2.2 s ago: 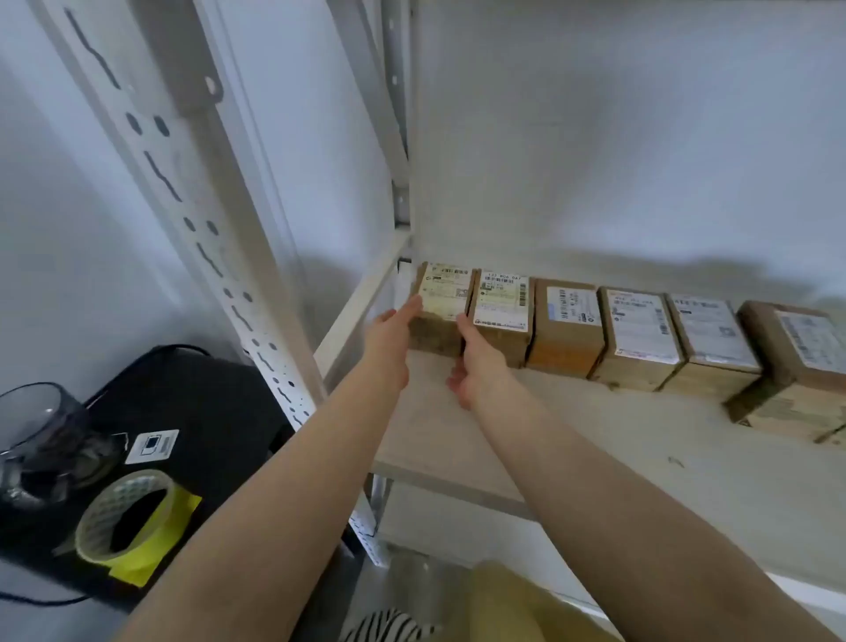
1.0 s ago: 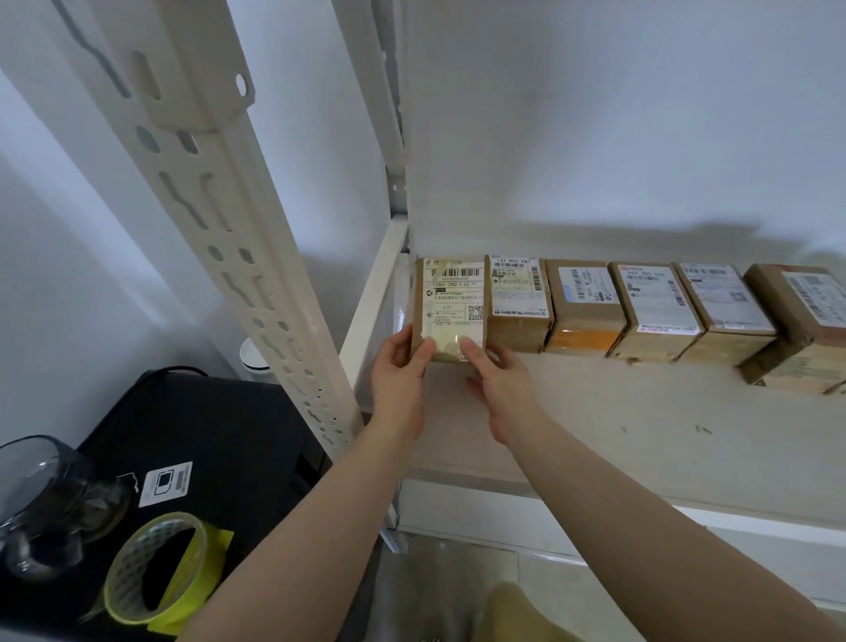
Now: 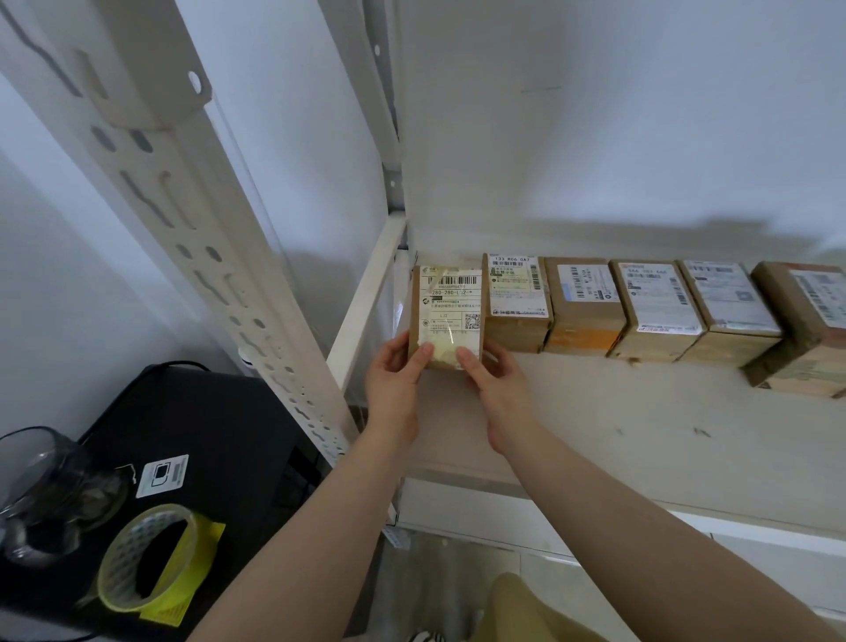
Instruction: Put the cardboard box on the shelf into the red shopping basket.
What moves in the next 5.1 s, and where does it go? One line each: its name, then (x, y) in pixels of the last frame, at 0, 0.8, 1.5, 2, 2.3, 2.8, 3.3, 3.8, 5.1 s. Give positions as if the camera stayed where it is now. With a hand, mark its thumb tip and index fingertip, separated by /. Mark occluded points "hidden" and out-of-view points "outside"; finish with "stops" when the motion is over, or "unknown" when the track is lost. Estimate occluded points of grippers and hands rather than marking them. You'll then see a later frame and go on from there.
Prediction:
small cardboard box with yellowed label: (447, 315) (445, 286) (443, 290) stops
left hand: (431, 349)/(414, 335) (432, 309)/(413, 299) (431, 304)/(417, 304) (446, 302)/(411, 322) (492, 306)/(475, 341) (508, 298)/(491, 342) (518, 307)/(492, 332) (516, 346)/(499, 351) (502, 345)/(492, 353)
right hand: (455, 351)/(471, 336) (450, 304)/(457, 329) (455, 301)/(461, 333) (480, 301)/(484, 341) (518, 306)/(504, 346) (526, 295)/(521, 327) (518, 318)/(513, 337) (530, 346)/(529, 344) (528, 348)/(534, 349)

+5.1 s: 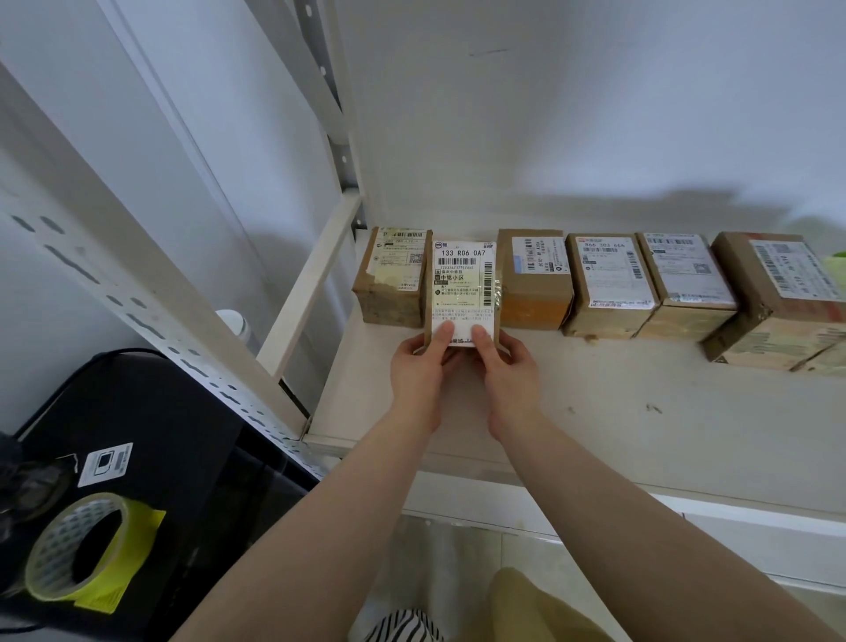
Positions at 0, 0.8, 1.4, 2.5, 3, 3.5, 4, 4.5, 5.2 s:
small cardboard box with yellow-white 133 label: (463, 291) (462, 293) (461, 289) (454, 265) (453, 269) (463, 269) stops
cardboard box with blue-white label and orange tape: (535, 274) (535, 274) (535, 274) (535, 274) (535, 274) (533, 269) (536, 269) (535, 281) (542, 291)
left hand: (449, 325)/(443, 333) (448, 326)/(443, 334) (447, 322)/(442, 332) (437, 281)/(441, 302) (455, 285)/(461, 320) (527, 264)/(523, 314) (530, 275)/(525, 316) (524, 319)/(496, 334) (515, 336)/(512, 326)
right hand: (475, 327)/(487, 328) (472, 325)/(484, 328) (474, 321)/(485, 326) (467, 282)/(470, 312) (484, 289)/(473, 321) (542, 275)/(526, 317) (545, 277)/(526, 317) (541, 304)/(534, 325) (557, 314)/(542, 333)

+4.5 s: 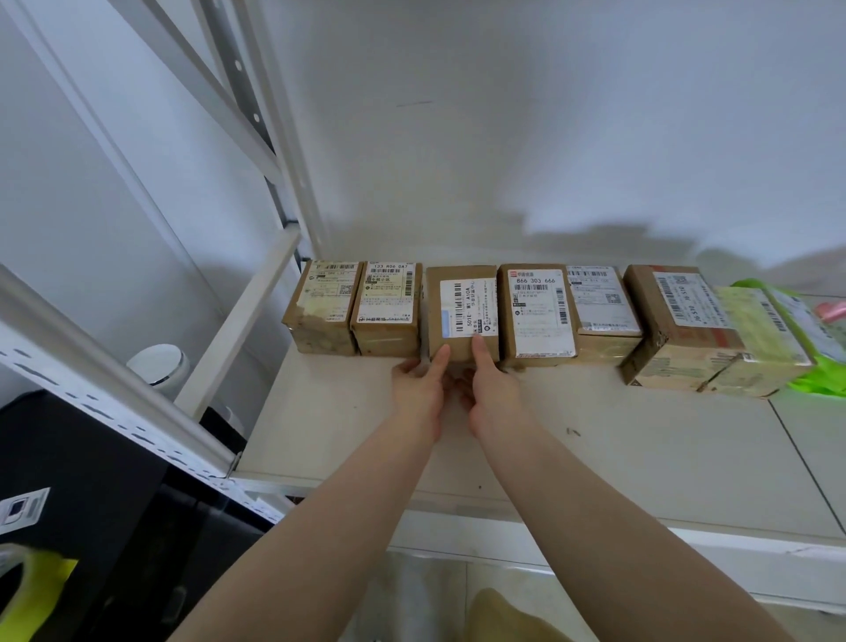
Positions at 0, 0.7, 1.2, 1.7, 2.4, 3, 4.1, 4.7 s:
cardboard box with blue-white label and orange tape: (463, 312) (464, 323) (471, 363) (501, 367) (485, 487) outside outside outside
left hand: (451, 350)/(430, 363) (440, 367)/(439, 357) (410, 378)/(412, 364) (462, 386)/(439, 325) (406, 533)/(396, 396) outside/(658, 599) outside outside
right hand: (467, 335)/(466, 354) (476, 345)/(466, 363) (471, 380)/(466, 371) (501, 385)/(482, 366) (560, 514)/(518, 444) outside outside outside

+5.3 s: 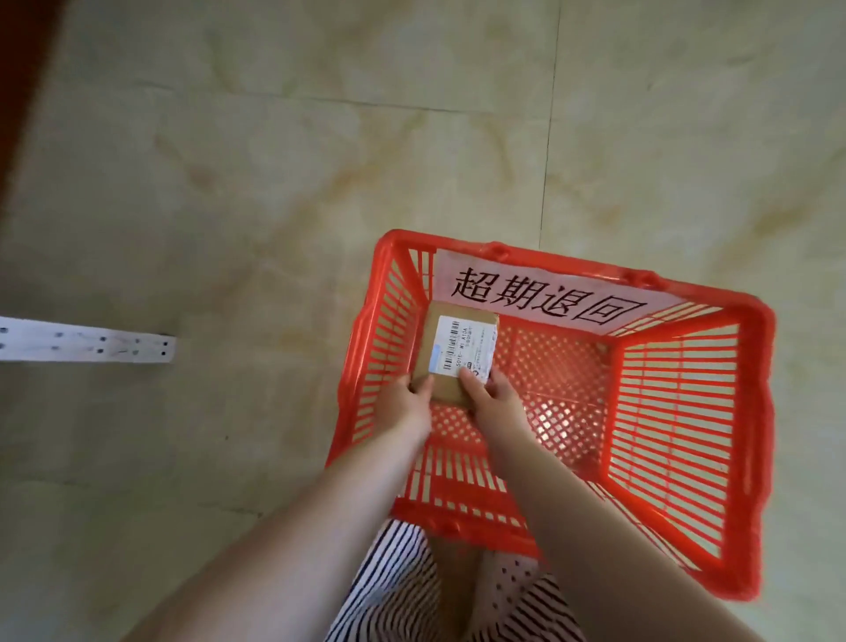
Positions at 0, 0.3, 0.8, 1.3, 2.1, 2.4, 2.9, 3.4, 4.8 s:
cardboard box with blue-white label and orange tape: (456, 352) (440, 341) (446, 333) (430, 338) (418, 348) (418, 348) hidden hidden hidden
left hand: (428, 372)/(426, 378) (427, 360)/(422, 365) (433, 343)/(428, 350) (419, 352)/(415, 358) (403, 375)/(409, 387) (144, 536)/(169, 546) unknown
right hand: (460, 372)/(464, 361) (451, 359)/(454, 347) (449, 348)/(465, 341) (434, 351)/(453, 344) (436, 361)/(444, 369) (208, 492)/(222, 507) unknown

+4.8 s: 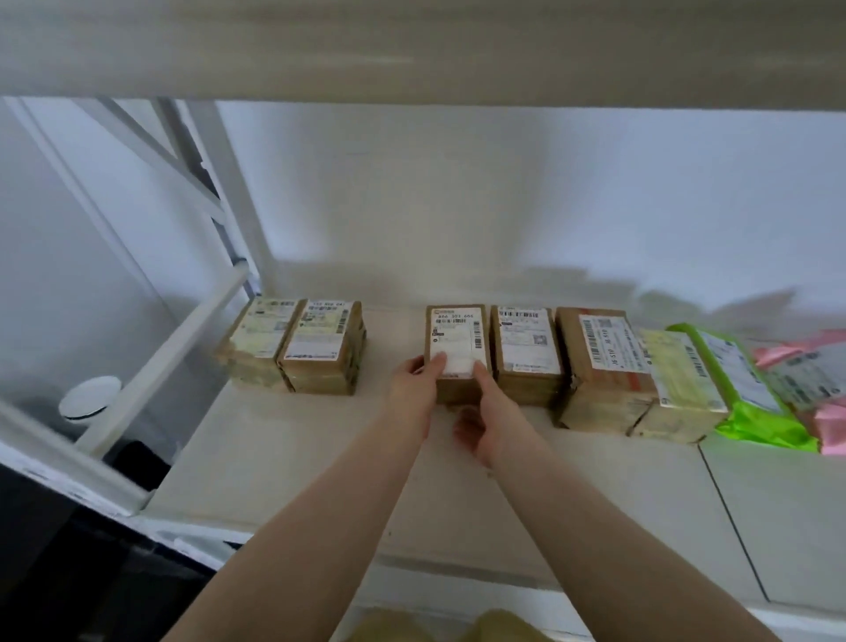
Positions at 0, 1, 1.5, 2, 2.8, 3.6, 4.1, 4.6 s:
small cardboard box with white 866 label: (457, 348) (400, 334) (400, 341) (369, 340) (384, 344) (394, 343) stops
small cardboard box with white QR label: (526, 351) (526, 351) (526, 351) (526, 351) (526, 351) (524, 351) (501, 341) (491, 332)
left hand: (443, 357)/(437, 356) (390, 369)/(385, 342) (384, 366)/(371, 353) (305, 323)/(260, 311) (318, 331)/(271, 316) (523, 351)/(485, 355) (489, 360)/(487, 357) (471, 371)/(454, 336)
right hand: (468, 360)/(460, 387) (420, 373)/(422, 363) (422, 365)/(421, 365) (391, 336)/(393, 369) (394, 349)/(418, 339) (532, 367)/(520, 381) (507, 367)/(505, 376) (508, 369)/(501, 360)

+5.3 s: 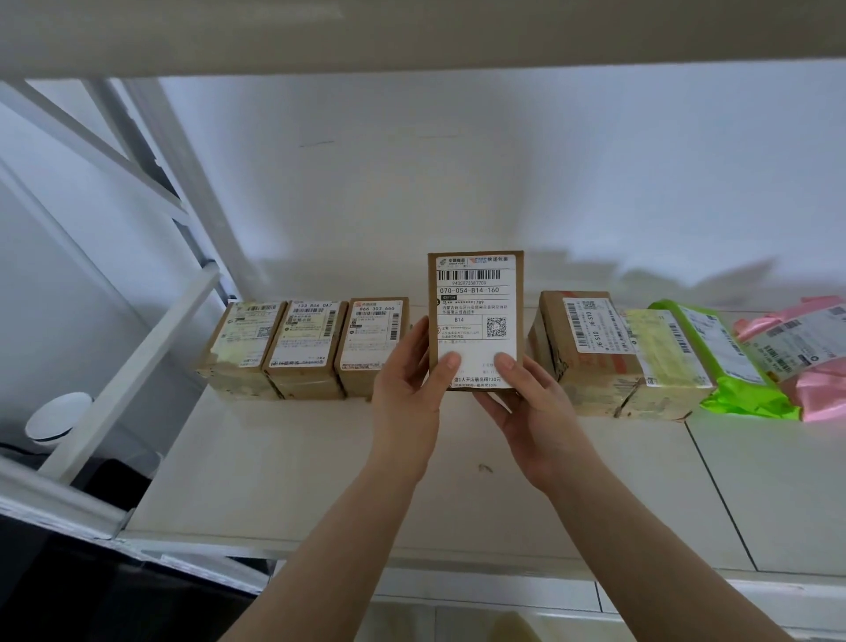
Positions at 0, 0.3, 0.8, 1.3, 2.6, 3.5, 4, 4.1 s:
small cardboard box with white QR label: (476, 320) (476, 318) (444, 336) (436, 342) (458, 337) stops
larger cardboard box with red tape: (588, 348) (588, 348) (588, 348) (588, 348) (582, 337) (569, 312) (581, 323) (594, 321)
left hand: (455, 359)/(443, 318) (453, 350)/(437, 315) (404, 330)/(373, 307) (407, 341)/(374, 311) (584, 341)/(574, 341) (546, 324)/(546, 308) (550, 309)/(536, 275) (562, 319)/(535, 270)
right hand: (497, 361)/(488, 345) (494, 357)/(481, 349) (466, 330)/(474, 359) (459, 336)/(466, 368) (604, 358)/(583, 381) (605, 329)/(575, 326) (611, 345)/(595, 321) (629, 345)/(611, 319)

